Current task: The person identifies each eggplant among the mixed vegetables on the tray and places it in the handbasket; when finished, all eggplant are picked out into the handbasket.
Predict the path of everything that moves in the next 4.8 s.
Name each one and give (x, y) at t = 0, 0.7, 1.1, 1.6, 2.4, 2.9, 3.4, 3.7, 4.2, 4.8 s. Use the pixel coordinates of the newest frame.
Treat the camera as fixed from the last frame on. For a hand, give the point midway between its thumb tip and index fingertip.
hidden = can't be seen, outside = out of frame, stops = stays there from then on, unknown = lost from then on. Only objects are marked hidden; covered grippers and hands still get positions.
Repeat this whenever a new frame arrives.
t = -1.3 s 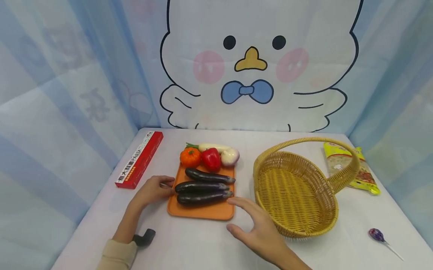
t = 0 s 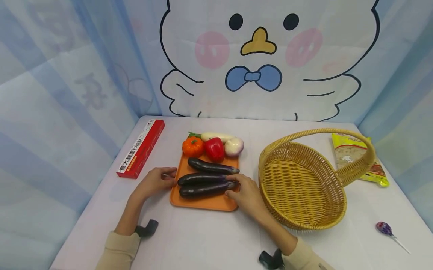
dark purple eggplant: (205, 191) (204, 191) (205, 191) (206, 190) (219, 198) (245, 205) (273, 196) (278, 186) (285, 179) (282, 176)
right hand: (227, 185) (227, 187) (226, 187) (225, 188) (240, 188) (268, 187) (292, 174) (296, 165) (297, 156) (291, 153)

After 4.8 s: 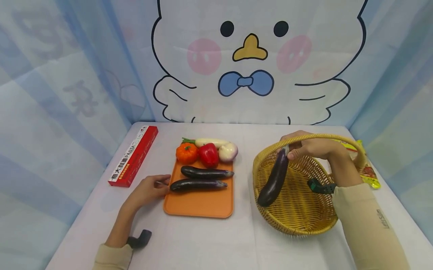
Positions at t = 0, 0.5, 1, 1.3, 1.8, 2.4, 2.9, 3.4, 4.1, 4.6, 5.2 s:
dark purple eggplant: (276, 180) (281, 178) (280, 182) (277, 184) (275, 185) (274, 186) (273, 189) (274, 190) (270, 188) stops
right hand: (284, 157) (285, 156) (281, 162) (277, 163) (274, 165) (272, 166) (272, 169) (271, 169) (271, 163) (268, 172) (225, 196)

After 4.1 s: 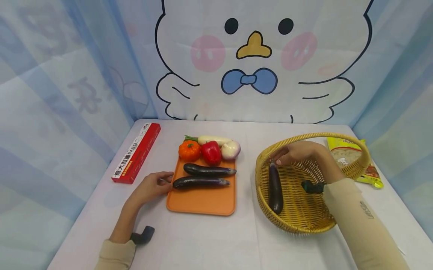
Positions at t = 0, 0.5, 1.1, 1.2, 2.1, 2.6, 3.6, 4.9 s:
dark purple eggplant: (200, 181) (200, 181) (200, 181) (200, 181) (200, 181) (200, 181) (199, 182) (216, 196)
right hand: (274, 162) (271, 171) (229, 194) (220, 194) (218, 180) (219, 180) (216, 185) (239, 191)

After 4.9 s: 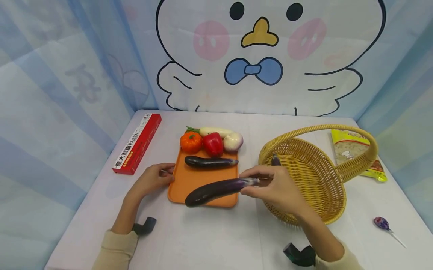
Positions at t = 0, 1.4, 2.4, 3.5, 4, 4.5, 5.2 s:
dark purple eggplant: (219, 189) (292, 194) (294, 178) (297, 180) (294, 181) (293, 183) (291, 183)
right hand: (242, 185) (300, 169) (298, 156) (296, 158) (294, 161) (291, 163) (289, 162)

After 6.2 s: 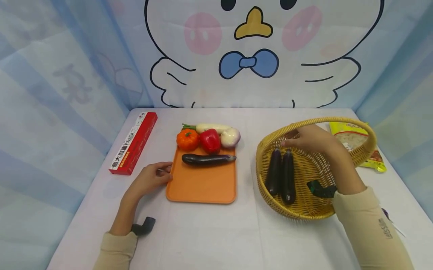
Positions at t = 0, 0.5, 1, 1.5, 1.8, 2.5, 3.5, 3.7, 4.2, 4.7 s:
dark purple eggplant: (207, 159) (207, 159) (207, 159) (207, 159) (207, 159) (208, 159) (206, 160) (206, 161) (201, 165) (193, 177)
right hand: (283, 142) (263, 165) (215, 171) (219, 157) (224, 156) (225, 158) (222, 160) (221, 160) (216, 161) (211, 169)

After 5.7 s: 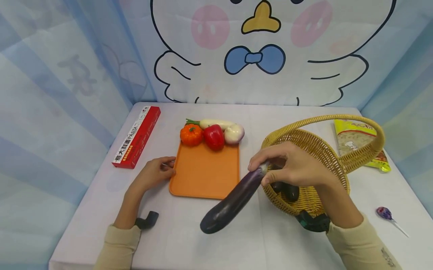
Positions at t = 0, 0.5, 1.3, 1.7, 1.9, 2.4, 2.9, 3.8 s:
dark purple eggplant: (235, 201) (275, 193) (296, 174) (292, 169) (292, 165) (294, 165) (293, 169) (290, 170)
right hand: (258, 177) (289, 167) (306, 151) (300, 146) (297, 142) (295, 143) (295, 145) (288, 146)

